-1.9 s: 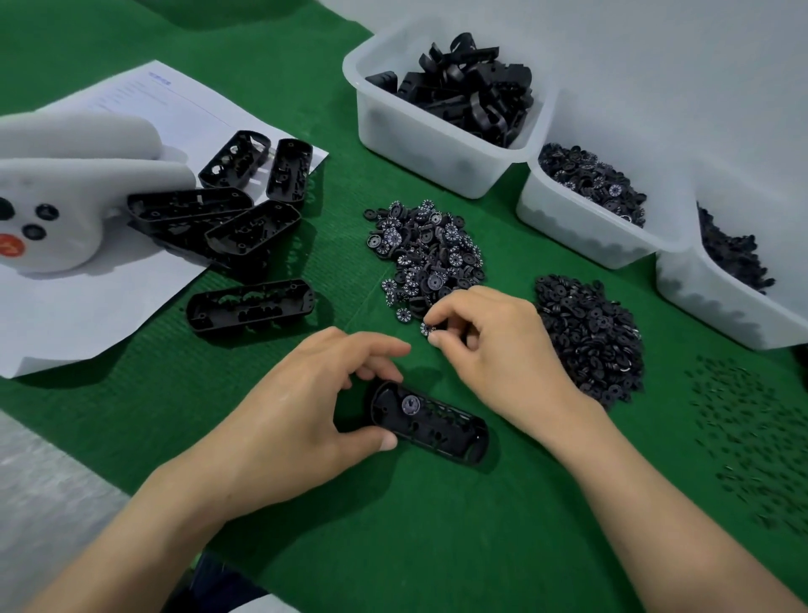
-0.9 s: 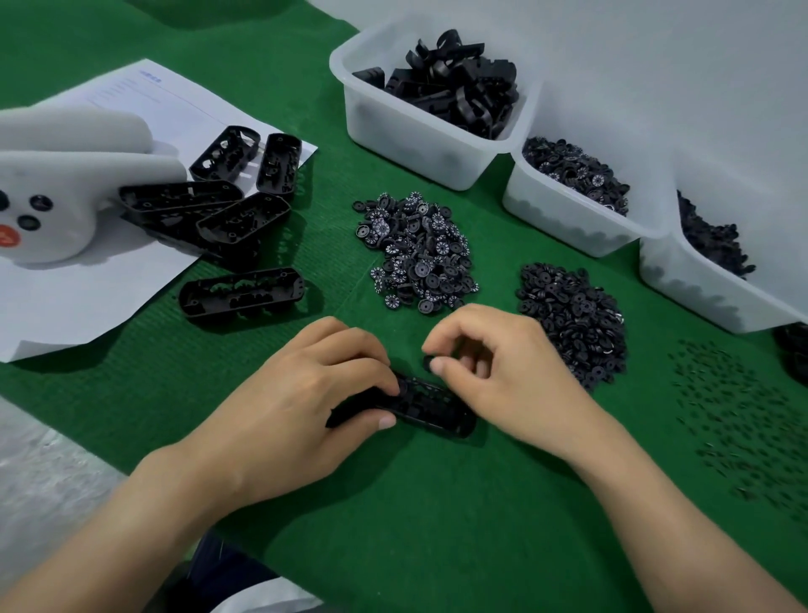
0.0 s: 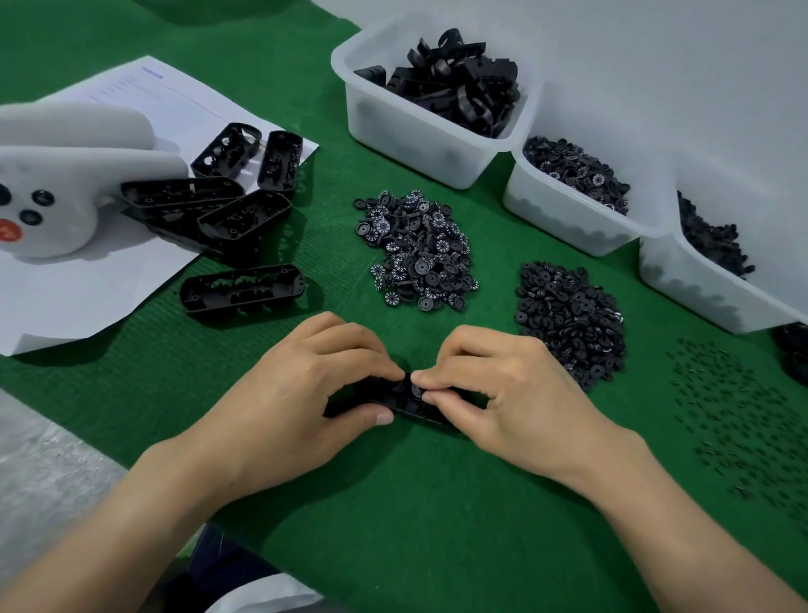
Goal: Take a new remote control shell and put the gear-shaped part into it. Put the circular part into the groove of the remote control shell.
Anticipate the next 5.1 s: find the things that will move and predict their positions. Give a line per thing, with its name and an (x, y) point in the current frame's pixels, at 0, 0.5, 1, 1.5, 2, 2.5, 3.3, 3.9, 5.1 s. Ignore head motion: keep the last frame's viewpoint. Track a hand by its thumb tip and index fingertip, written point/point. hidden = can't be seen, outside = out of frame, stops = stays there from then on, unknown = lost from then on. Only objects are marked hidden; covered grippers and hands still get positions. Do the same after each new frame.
black remote control shell: (412, 398) (413, 399) (413, 398) (414, 397) (415, 399) (415, 399) (421, 400) (565, 463) (559, 465)
black gear-shaped wheel with white marks: (425, 303) (425, 303) (429, 308) (448, 366) (442, 349) (445, 399) (443, 397) (595, 468) (595, 468)
small black round disc: hidden hidden hidden hidden hidden hidden hidden (593, 397) (545, 445)
left hand: (398, 416)/(402, 380) (397, 417)/(400, 367) (399, 417)/(405, 364) (400, 418)/(404, 363) (400, 421)/(404, 365) (400, 418)/(405, 366) (407, 422)/(408, 368) (553, 479)/(568, 411) (550, 492)/(545, 434)
right hand: (422, 391)/(412, 381) (433, 367)/(413, 345) (423, 313)/(417, 305) (439, 373)/(435, 368) (438, 354)/(434, 346) (446, 403)/(441, 395) (458, 392)/(441, 388) (580, 403)/(586, 393) (548, 455)/(540, 443)

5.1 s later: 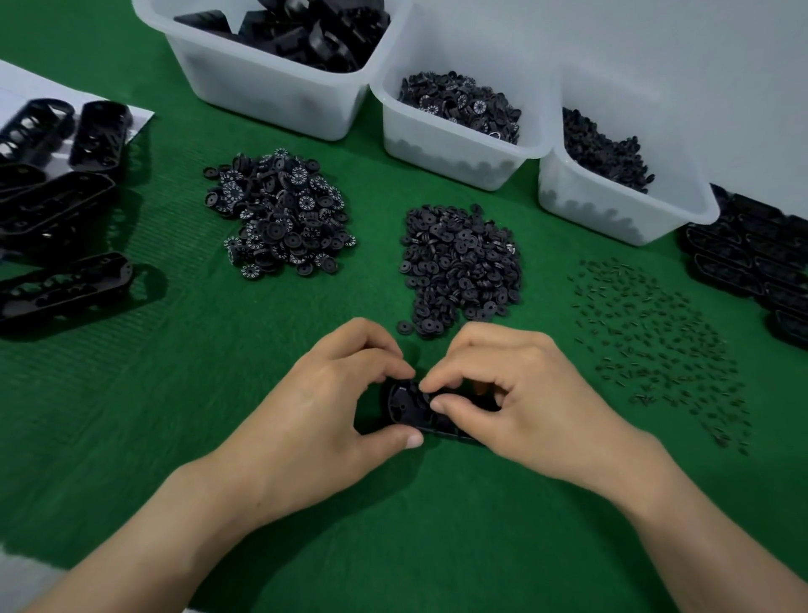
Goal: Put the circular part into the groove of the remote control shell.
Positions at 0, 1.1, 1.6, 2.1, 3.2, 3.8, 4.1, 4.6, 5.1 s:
small black round disc: hidden (465, 357) (450, 398) (450, 402) (450, 413) (452, 417) (462, 403) (468, 371) (454, 415)
right hand: (432, 404)/(420, 393) (464, 367)/(459, 353) (450, 403)/(443, 397) (458, 404)/(452, 406) (466, 418)/(439, 420) (471, 427)/(445, 424) (472, 410)/(463, 404) (466, 382)/(458, 367) (459, 417)/(445, 406)

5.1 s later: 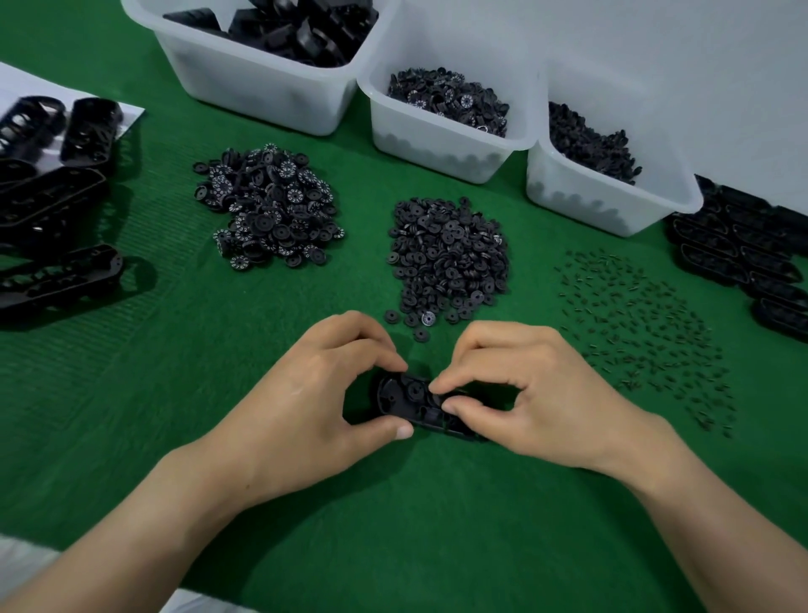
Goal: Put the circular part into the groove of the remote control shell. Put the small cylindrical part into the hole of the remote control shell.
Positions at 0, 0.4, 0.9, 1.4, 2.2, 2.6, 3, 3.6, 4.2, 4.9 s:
black remote control shell: (433, 406) (434, 405) (435, 407) (436, 405) (436, 407) (436, 406) (435, 406) (569, 462) (699, 475) (690, 475)
small black round disc: (438, 398) (436, 396) (693, 467) stops
small black round disc: (420, 335) (420, 335) (421, 337) (437, 346) (455, 398) (454, 396) (713, 476) stops
tiny dark cylindrical pin: hidden hidden hidden hidden hidden hidden hidden hidden (736, 418) (736, 445)
left hand: (419, 432)/(411, 376) (418, 432)/(412, 376) (418, 430)/(414, 374) (422, 433)/(415, 375) (419, 431)/(412, 376) (418, 430)/(413, 375) (422, 432)/(415, 376) (565, 480)/(560, 401) (697, 502)/(662, 434) (681, 502)/(650, 443)
right hand: (444, 401)/(430, 391) (438, 397)/(436, 396) (425, 335)/(410, 332) (434, 353)/(430, 344) (465, 400)/(457, 393) (464, 404)/(455, 393) (475, 392)/(453, 380) (691, 392)/(694, 380) (731, 422)/(732, 419) (726, 444)/(736, 458)

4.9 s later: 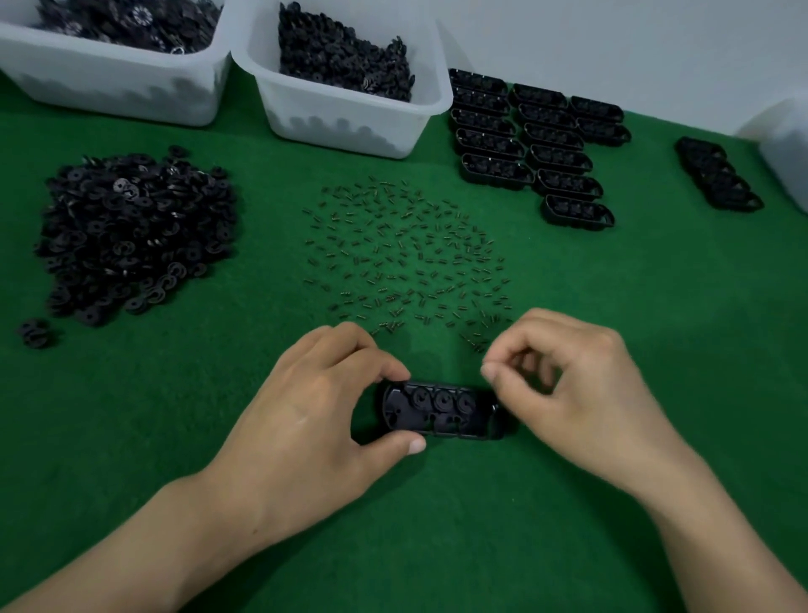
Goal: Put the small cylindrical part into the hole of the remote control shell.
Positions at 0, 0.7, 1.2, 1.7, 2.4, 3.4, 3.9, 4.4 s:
tiny dark cylindrical pin: (485, 364) (421, 397) hidden hidden hidden hidden hidden hidden
tiny dark cylindrical pin: hidden hidden hidden (481, 353) (489, 361) (466, 384) (449, 359) (456, 371)
left hand: (430, 445)/(407, 387) (428, 447)/(408, 389) (431, 441)/(410, 385) (427, 444)/(405, 386) (430, 442)/(408, 385) (426, 446)/(409, 389) (473, 362)/(457, 365) (462, 386)/(459, 397)
right hand: (477, 365)/(485, 378) (425, 392)/(426, 396) (505, 354)/(499, 356) (479, 359)/(477, 353) (487, 372)/(478, 358) (465, 389)/(469, 394) (450, 365)/(450, 365) (454, 369)/(447, 359)

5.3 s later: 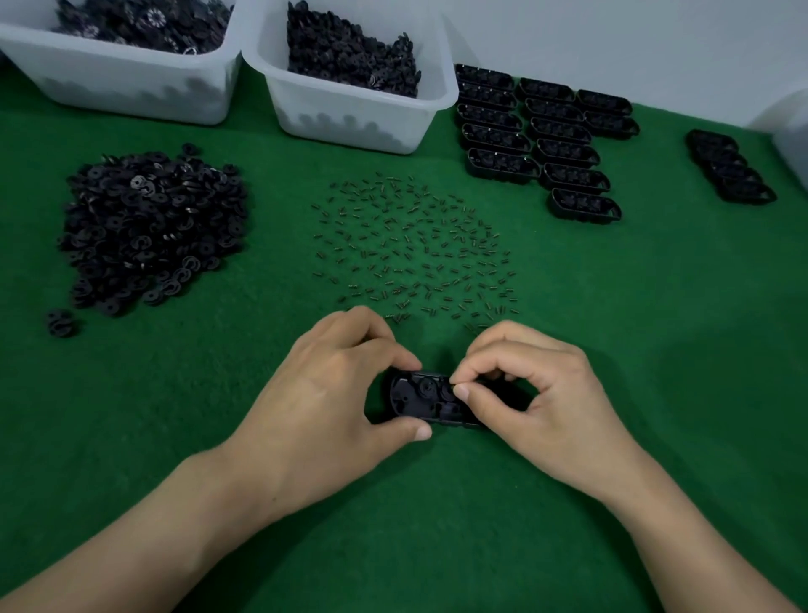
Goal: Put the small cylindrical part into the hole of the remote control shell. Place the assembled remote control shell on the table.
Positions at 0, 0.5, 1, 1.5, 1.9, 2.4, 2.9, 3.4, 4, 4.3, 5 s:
black remote control shell: (446, 399) (446, 398) (448, 399) (448, 399) (449, 399) (450, 398) (451, 399) (503, 294) (514, 179) (515, 182) (528, 161)
tiny dark cylindrical pin: hidden hidden hidden (480, 353) (467, 391) (474, 385) hidden hidden hidden hidden hidden
left hand: (438, 434)/(423, 373) (434, 434)/(422, 376) (438, 430)/(423, 371) (435, 431)/(422, 374) (435, 431)/(420, 375) (436, 431)/(423, 375) (435, 431)/(423, 372) (468, 303)/(469, 244) (492, 87)/(473, 164) (498, 86)/(475, 167) (191, 187)/(231, 191)
right hand: (456, 385)/(450, 388) (455, 386)/(449, 390) (507, 348)/(493, 336) (479, 354)/(475, 355) (468, 400)/(463, 391) (479, 392)/(472, 385) (493, 399)/(484, 387) (525, 321)/(526, 320) (528, 196)/(526, 202) (528, 201)/(530, 201) (427, 210)/(433, 213)

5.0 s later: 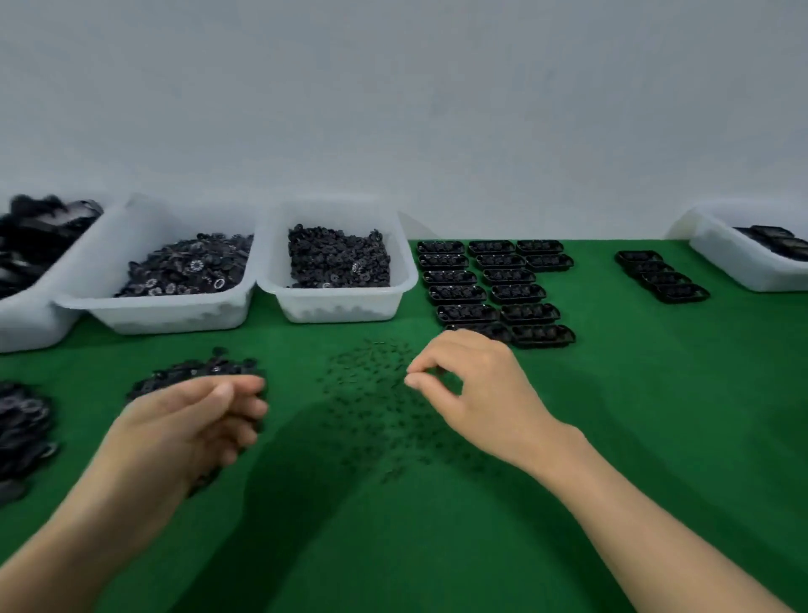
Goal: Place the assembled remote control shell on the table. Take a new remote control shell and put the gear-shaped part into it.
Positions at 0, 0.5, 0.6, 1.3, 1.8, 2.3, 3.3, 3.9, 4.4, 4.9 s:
left hand: (227, 392)/(256, 390) outside outside outside outside outside outside outside outside outside
right hand: (407, 378)/(412, 378) (1, 525)/(16, 507) outside outside outside (7, 490)/(20, 489) outside outside outside outside

